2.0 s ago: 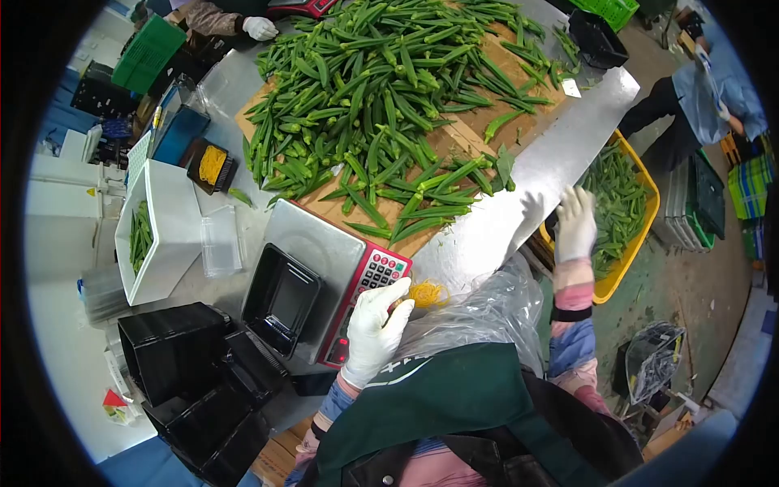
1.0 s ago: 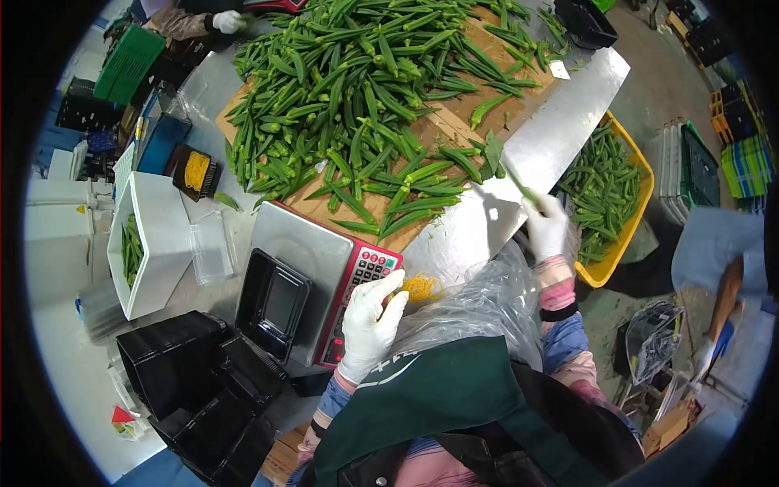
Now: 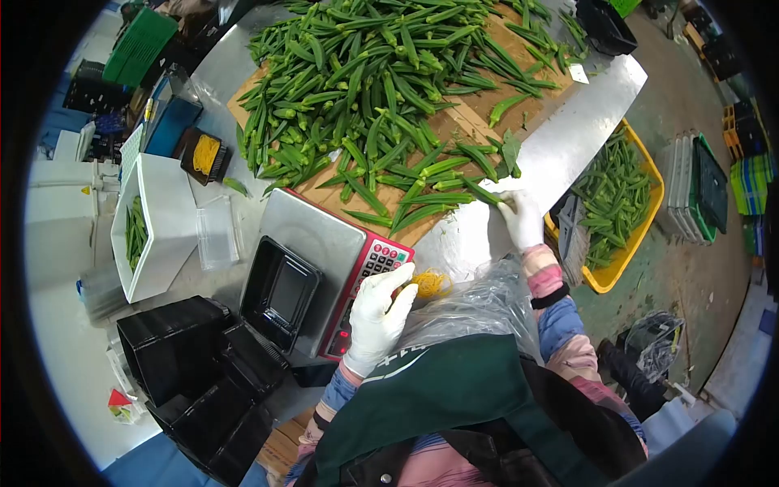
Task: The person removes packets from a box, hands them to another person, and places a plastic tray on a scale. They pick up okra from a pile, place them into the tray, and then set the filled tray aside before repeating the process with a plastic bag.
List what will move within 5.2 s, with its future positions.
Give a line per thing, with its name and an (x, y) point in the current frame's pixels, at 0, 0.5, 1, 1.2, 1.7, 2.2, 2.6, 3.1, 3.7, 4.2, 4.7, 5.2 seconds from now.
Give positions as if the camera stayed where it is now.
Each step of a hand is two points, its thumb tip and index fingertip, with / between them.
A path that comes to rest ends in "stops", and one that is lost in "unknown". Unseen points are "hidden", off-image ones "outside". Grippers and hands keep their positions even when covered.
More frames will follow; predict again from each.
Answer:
bunch of green okra pods: hidden hidden hidden hidden (447, 198) (445, 228) (408, 264) (396, 271) (381, 268) (366, 266) (339, 263) (348, 275)
long green okra pod: hidden hidden (443, 198) (458, 206) (468, 201) stops
left hand: (409, 291)/(407, 269) (412, 294)/(411, 273) (406, 294)/(405, 274) (407, 295)/(405, 275) (405, 296)/(404, 276) (406, 287)/(408, 269) (407, 284)/(404, 261) (394, 283)/(401, 268) (398, 284)/(406, 265) (380, 279)/(384, 266) (357, 282)/(362, 273) (368, 287)/(370, 283)
right hand: (500, 205)/(503, 200) (524, 208)/(524, 200) (453, 219)/(459, 197) (462, 223)/(467, 203) (453, 220)/(452, 210) (459, 232)/(430, 236) (427, 272)/(421, 261) (421, 284)/(413, 263) (416, 290)/(409, 279) (426, 218)/(419, 215) (404, 133)/(410, 118) (429, 156)/(432, 145)

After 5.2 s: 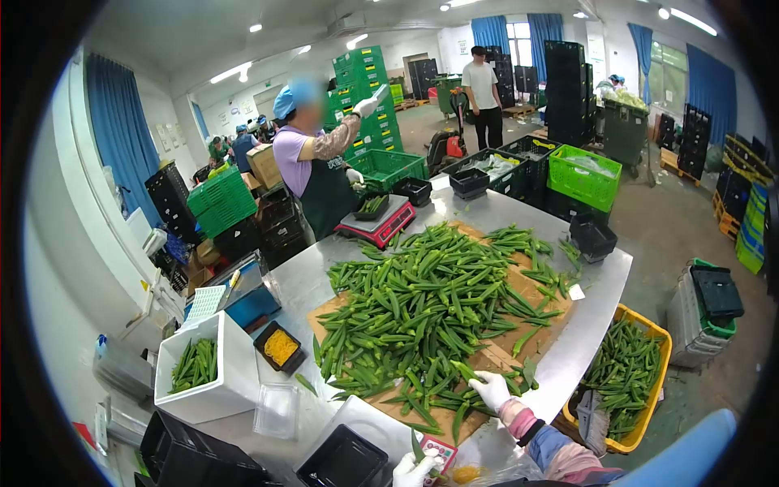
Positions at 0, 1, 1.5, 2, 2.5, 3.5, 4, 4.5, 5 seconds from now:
bunch of green okra pods: (417, 449) (425, 471) (431, 475) (433, 474) (426, 469) (424, 460) (432, 471) (450, 480) (446, 482)
light green okra pod: (465, 370) (452, 467) (467, 463) (466, 463) (486, 438) hidden hidden hidden hidden
green okra pod: hidden hidden hidden hidden hidden (478, 343) (460, 448) hidden hidden
left hand: (432, 457)/(433, 455) (435, 478)/(432, 469) (452, 486)/(452, 472) (444, 477)/(458, 467) (438, 474)/(446, 466) (434, 466)/(443, 460) (438, 474)/(433, 461) (464, 484)/(468, 478) (464, 484)/(466, 480)
right hand: (470, 382)/(472, 374) (465, 468)/(459, 459) (477, 454)/(468, 457) (474, 455)/(468, 464) (492, 430)/(488, 436) (491, 356)/(481, 359) (478, 444)/(478, 445) (453, 467)/(449, 465) (440, 477)/(439, 474)

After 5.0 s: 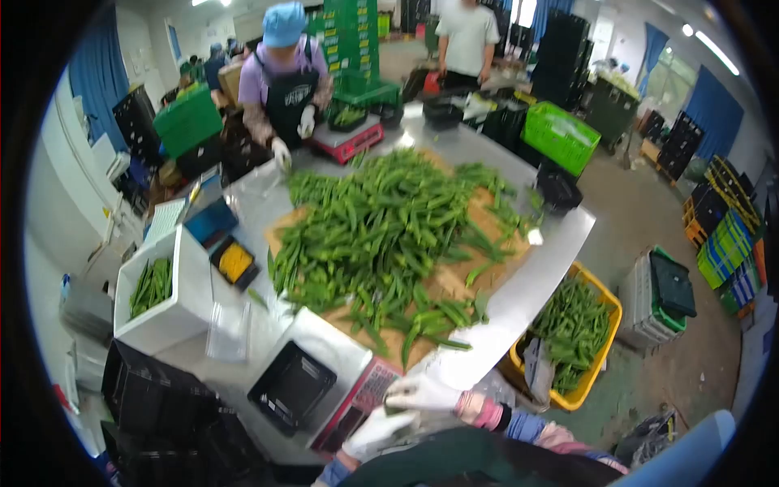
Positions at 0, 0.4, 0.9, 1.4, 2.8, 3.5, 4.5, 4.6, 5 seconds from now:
bunch of green okra pods: (396, 408) (372, 395) (372, 381) (380, 386) (365, 377) stops
green okra pod: hidden hidden (432, 264) (457, 299) hidden hidden hidden hidden hidden
left hand: (414, 411)/(415, 407) (399, 395)/(406, 395) (397, 379)/(405, 378) (405, 385)/(413, 383) (381, 370)/(391, 372) (380, 372)/(386, 370) (377, 375)/(380, 365) (375, 376)/(381, 365) (382, 380)/(384, 371)
right hand: (390, 400)/(389, 398) (417, 302)/(415, 302) (427, 276)/(423, 274) (465, 315)/(461, 314) (385, 292)/(398, 296) (394, 363)/(391, 363) (411, 279)/(400, 281) (413, 292)/(401, 296) (393, 336)/(391, 331)

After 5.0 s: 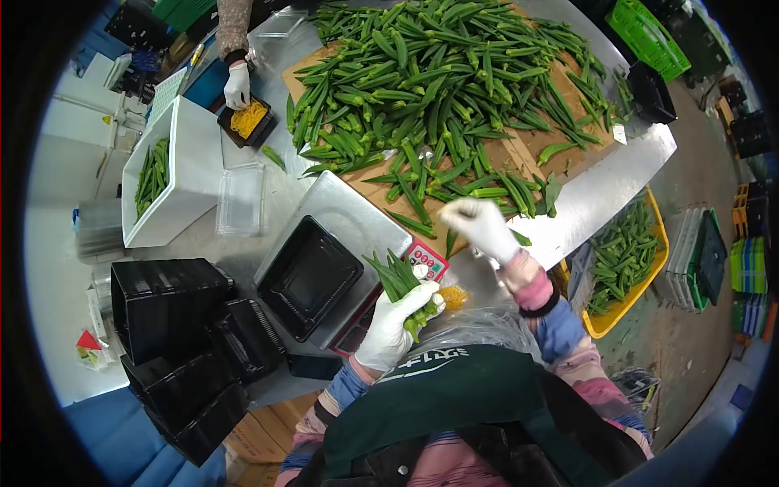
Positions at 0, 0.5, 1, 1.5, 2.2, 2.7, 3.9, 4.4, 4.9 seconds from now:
bunch of green okra pods: (403, 285) (398, 280) (403, 290) (411, 301) (410, 301) (408, 299) (401, 289) (397, 293) (386, 292)
green okra pod: hidden hidden (487, 165) (525, 166) (512, 186) (526, 165) (520, 162) stops
green okra pod: hidden hidden hidden hidden hidden hidden (423, 166) (456, 196) (398, 279)
left hand: (423, 290)/(426, 274) (423, 286)/(423, 270) (428, 294)/(428, 277) (435, 310)/(437, 291) (430, 304)/(434, 284) (427, 301)/(431, 282) (421, 293)/(426, 276) (413, 293)/(422, 275) (398, 297)/(403, 273)
right hand: (444, 221)/(442, 212) (490, 154)/(492, 134) (506, 166)/(509, 158) (555, 175)/(543, 180) (535, 203)/(509, 203) (535, 180)/(538, 171) (446, 176)/(441, 181) (481, 213)/(456, 215) (434, 219)/(440, 211)

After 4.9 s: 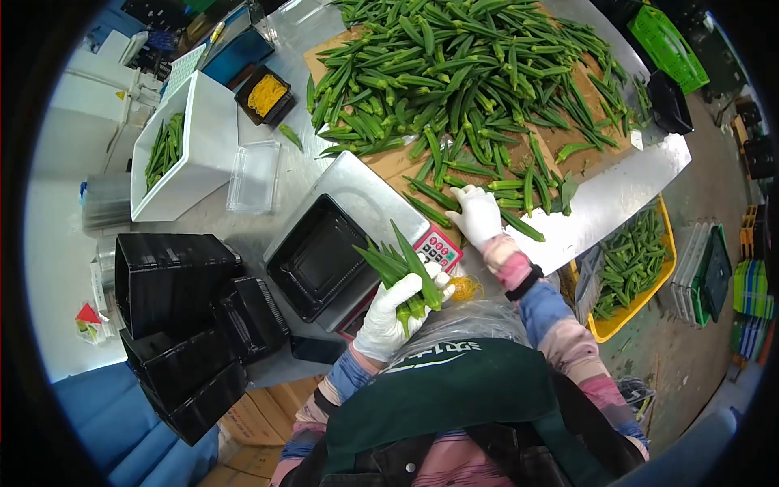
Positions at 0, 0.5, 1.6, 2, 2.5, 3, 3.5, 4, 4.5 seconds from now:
bunch of green okra pods: (402, 275) (408, 274) (406, 282) (413, 278) (424, 287) (418, 279) (416, 289) (410, 290) (405, 293)
green okra pod: (435, 195) (472, 184) (422, 268) (431, 267) hidden hidden hidden hidden hidden
green okra pod: (427, 211) (427, 211) (427, 210) (483, 194) (476, 232) (447, 284) hidden hidden hidden
left hand: (414, 280)/(420, 257) (421, 280)/(429, 257) (408, 286)/(426, 257) (416, 283)/(433, 258) (421, 296)/(451, 268) (423, 294)/(444, 281) (430, 307)/(452, 291) (421, 294)/(440, 286) (438, 316)/(453, 294)
right hand: (451, 207)/(457, 199) (497, 209)/(475, 205) (440, 224)/(442, 208) (496, 208)/(485, 201) (491, 250)/(476, 238) (466, 292)/(452, 275) (446, 323)/(440, 304) (437, 338)/(432, 315) (445, 342)/(442, 325)

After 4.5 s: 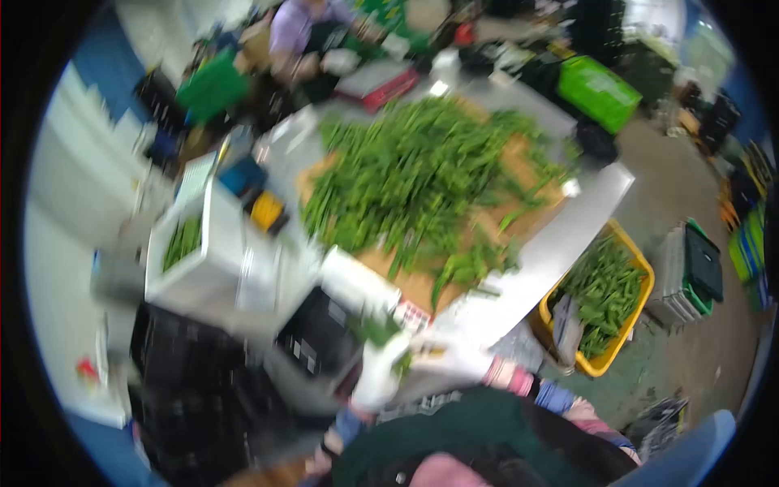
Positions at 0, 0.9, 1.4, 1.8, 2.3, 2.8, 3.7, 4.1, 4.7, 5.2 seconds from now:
bunch of green okra pods: (382, 335) (340, 322) (320, 324) (316, 329) stops
long green okra pod: (479, 287) (479, 287) (479, 287) (479, 287) (479, 287) (476, 288) (488, 270) (536, 263) hidden hidden
left hand: (405, 338)/(415, 324) (363, 326)/(342, 302) (330, 328)/(307, 301) (353, 325)/(341, 305) (380, 327)/(371, 308) (395, 329)/(390, 311) (418, 334)/(415, 315) (421, 333)/(417, 315) (433, 346)/(430, 328) (433, 346)/(429, 329)
right hand: (417, 363)/(412, 351) (420, 354)/(413, 346) (454, 296)/(450, 289) (457, 272)/(458, 260) (536, 276)/(530, 274) (490, 302)/(492, 293) (503, 290)/(488, 294) (547, 285)/(534, 286) (592, 307)/(584, 303) (550, 335)/(572, 328)

